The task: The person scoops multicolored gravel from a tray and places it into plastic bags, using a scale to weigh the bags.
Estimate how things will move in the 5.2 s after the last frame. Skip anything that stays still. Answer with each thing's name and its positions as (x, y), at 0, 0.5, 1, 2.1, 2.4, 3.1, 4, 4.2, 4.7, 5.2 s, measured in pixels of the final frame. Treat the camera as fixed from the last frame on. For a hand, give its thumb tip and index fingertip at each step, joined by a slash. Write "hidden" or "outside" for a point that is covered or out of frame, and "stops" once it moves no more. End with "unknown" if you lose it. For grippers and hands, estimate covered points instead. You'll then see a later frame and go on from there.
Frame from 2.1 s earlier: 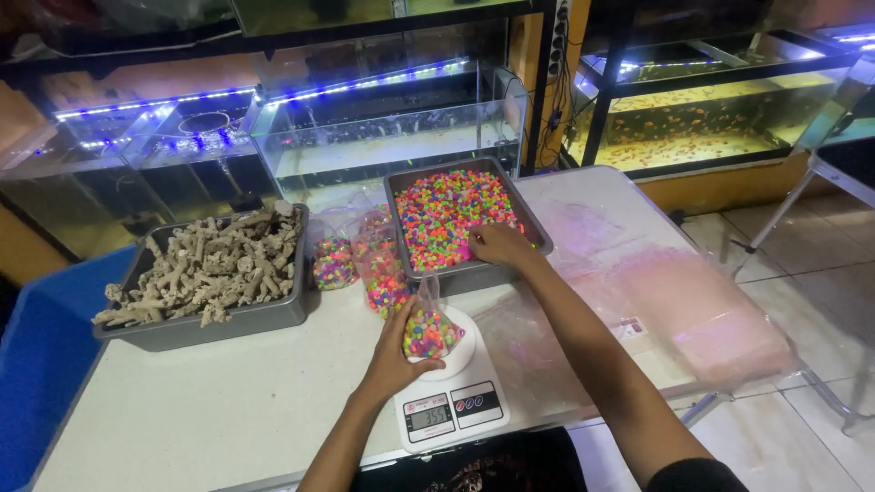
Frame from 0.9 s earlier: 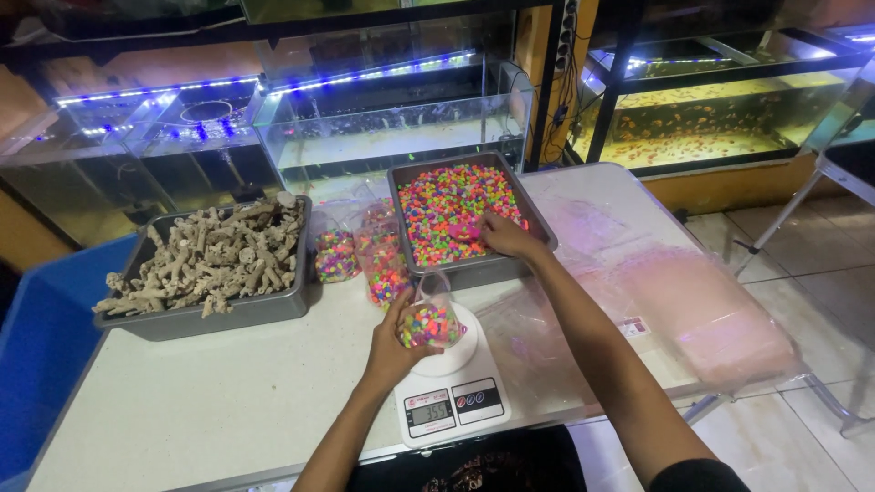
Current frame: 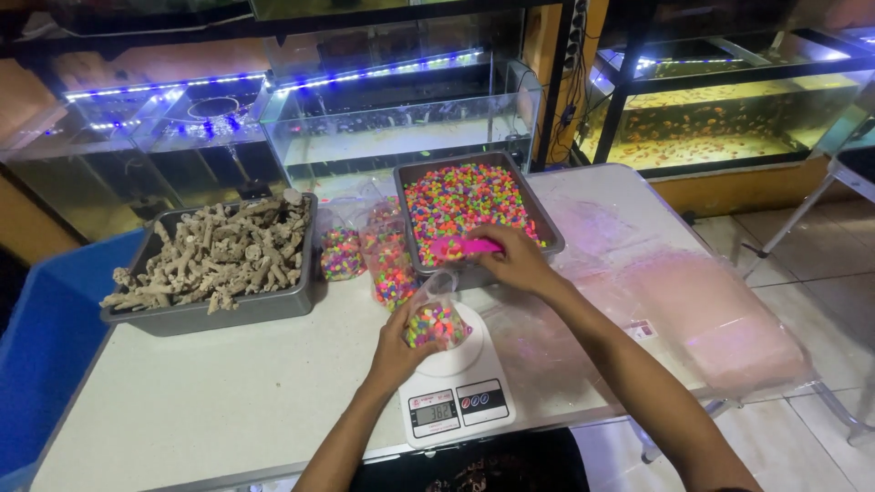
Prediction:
pink plastic scoop: (461, 247) (440, 297) (441, 307) (438, 321) (449, 305) (492, 236) (489, 228) (484, 228) (486, 237) hidden
left hand: (454, 349)/(425, 293) (452, 353)/(421, 296) (456, 355)/(424, 293) (450, 359)/(418, 295) (453, 364)/(422, 292) (452, 356)/(426, 295) (457, 355)/(428, 291) (458, 355)/(427, 290) (454, 367)/(420, 293) (457, 368)/(419, 293)
right hand: (477, 260)/(464, 240) (467, 307)/(459, 296) (466, 309)/(463, 305) (439, 311)/(456, 313) (452, 297)/(463, 298) (520, 228)/(506, 222) (497, 238)/(499, 220) (491, 237)/(496, 227) (493, 242)/(493, 234) (486, 242)/(491, 243)

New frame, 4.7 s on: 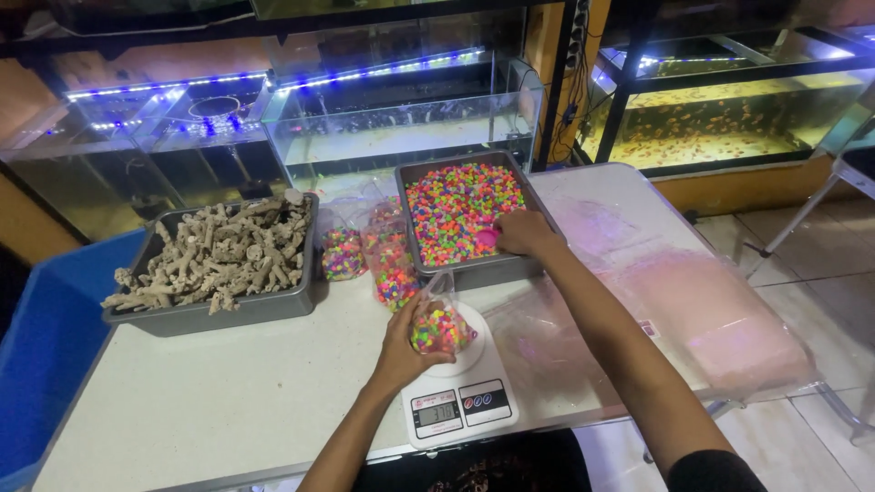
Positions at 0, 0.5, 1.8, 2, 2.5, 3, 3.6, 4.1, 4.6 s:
pink plastic scoop: (488, 238) hidden hidden hidden (455, 233) stops
left hand: (457, 368)/(422, 294) (459, 369)/(422, 293) (458, 365)/(423, 291) (459, 366)/(424, 290) (463, 359)/(425, 288) (458, 349)/(431, 292) (457, 349)/(438, 310) (462, 353)/(435, 309) (463, 354)/(435, 310)
right hand: (496, 242)/(496, 234) (489, 242)/(493, 243) (451, 238)/(456, 251) (455, 236)/(456, 245) (459, 233)/(456, 240) (461, 229)/(457, 236) (452, 248)/(450, 242) (451, 243)/(451, 230) (456, 245)/(456, 228)

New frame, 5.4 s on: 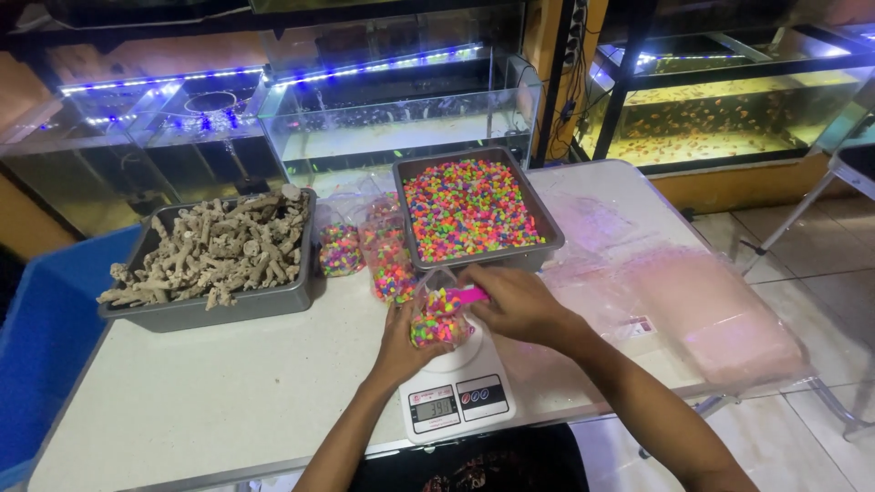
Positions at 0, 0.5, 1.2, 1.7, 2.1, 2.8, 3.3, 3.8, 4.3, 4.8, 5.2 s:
pink plastic scoop: (454, 298) (450, 299) (445, 302) (441, 319) (437, 317) (430, 300) (457, 273) (500, 215) (463, 218) (469, 218) (465, 226)
left hand: (459, 353)/(429, 308) (458, 352)/(430, 304) (459, 349)/(431, 300) (459, 353)/(432, 303) (457, 353)/(432, 299) (455, 355)/(431, 295) (460, 360)/(429, 285) (456, 352)/(428, 289) stops
right hand: (469, 310)/(459, 287) (466, 305)/(454, 280) (458, 304)/(450, 289) (443, 311)/(443, 308) (436, 316)/(439, 315) (441, 302)/(440, 300) (468, 267)/(463, 263) (516, 201)/(509, 198) (482, 213)/(471, 206) (484, 227)/(477, 212) (477, 228)/(471, 222)

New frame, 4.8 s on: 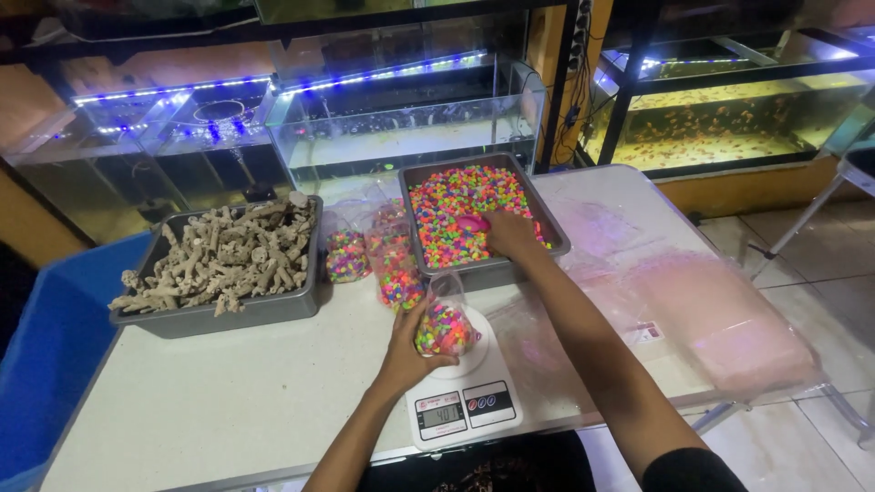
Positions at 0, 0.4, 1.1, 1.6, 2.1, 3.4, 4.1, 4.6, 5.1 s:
pink plastic scoop: (473, 224) (469, 233) (475, 245) (479, 254) hidden (461, 241) (465, 234) (464, 234) (456, 233)
right hand: (488, 233)/(482, 218) (481, 234)/(475, 228) (485, 246)/(487, 245) (482, 253)/(494, 251) (476, 251)/(484, 256) (452, 238)/(465, 240) (459, 242)/(464, 238) (452, 238)/(458, 233) (458, 236)/(455, 237)

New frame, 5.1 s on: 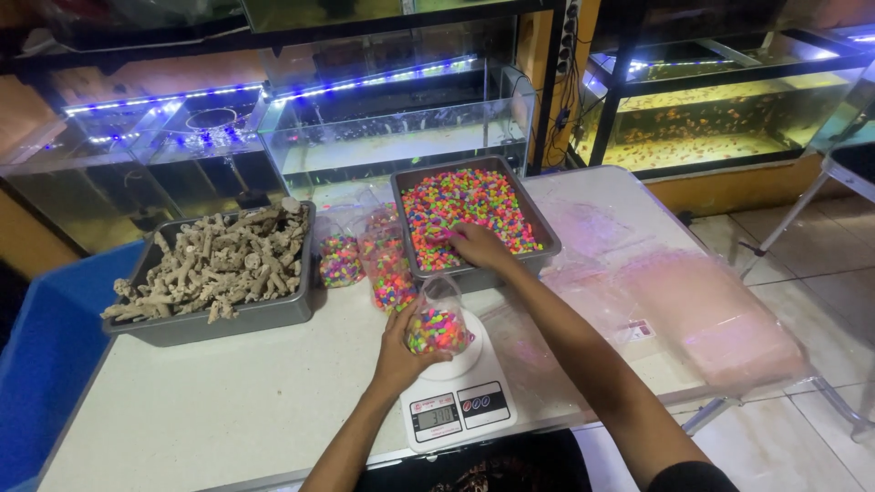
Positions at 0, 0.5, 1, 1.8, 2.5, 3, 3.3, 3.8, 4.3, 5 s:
pink plastic scoop: (446, 235) (452, 253) (451, 287) (435, 291) (491, 220) (490, 225) (492, 224) (490, 222) (490, 250) (453, 321)
left hand: (456, 362)/(422, 300) (456, 359)/(418, 296) (456, 360)/(418, 298) (455, 360)/(420, 297) (456, 362)/(420, 295) (458, 368)/(419, 291) (430, 361)/(380, 294) (383, 371)/(358, 342) (440, 371)/(398, 313) (440, 358)/(415, 314)
right hand: (447, 238)/(445, 240) (463, 258)/(459, 254) (461, 298)/(465, 286) (455, 300)/(461, 296) (503, 235)/(495, 220) (497, 243)/(495, 228) (497, 244)/(497, 229) (499, 242)/(497, 228) (511, 258)/(495, 246) (463, 321)/(460, 327)

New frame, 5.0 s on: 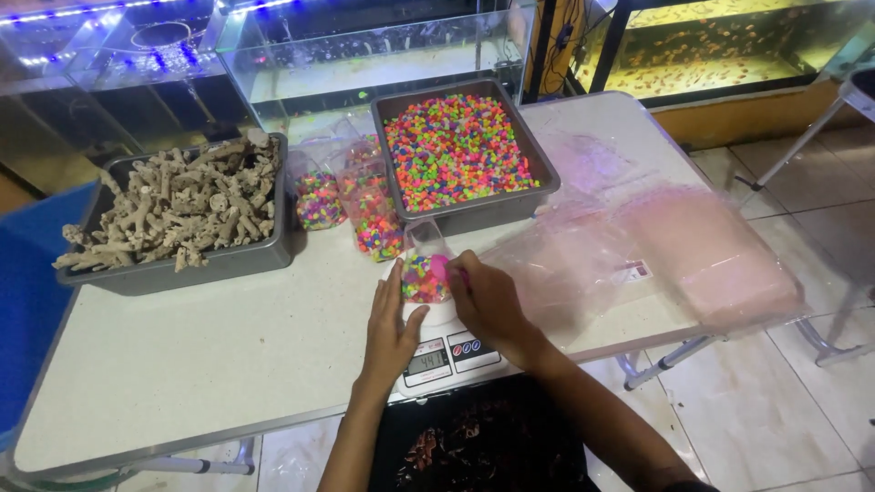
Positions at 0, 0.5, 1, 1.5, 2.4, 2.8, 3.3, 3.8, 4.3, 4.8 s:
pink plastic scoop: (442, 269) (434, 274) (433, 268) (448, 271) (436, 277) (446, 280) (449, 276) (448, 261) (471, 215) (483, 156)
left hand: (427, 307)/(400, 263) (429, 308)/(398, 264) (431, 306)/(407, 260) (428, 300)/(411, 263) (441, 319)/(410, 250) (458, 325)/(407, 253) (460, 321)/(405, 255) (450, 311)/(415, 248) (451, 306)/(414, 233) (451, 330)/(405, 241)
right hand: (452, 270)/(449, 275) (434, 295)/(429, 290) (447, 285)/(444, 283) (465, 274)/(461, 279) (443, 283)/(442, 292) (460, 268)/(453, 281) (466, 267)/(459, 275) (478, 251)/(466, 255) (513, 207)/(499, 208) (493, 188)/(475, 170)

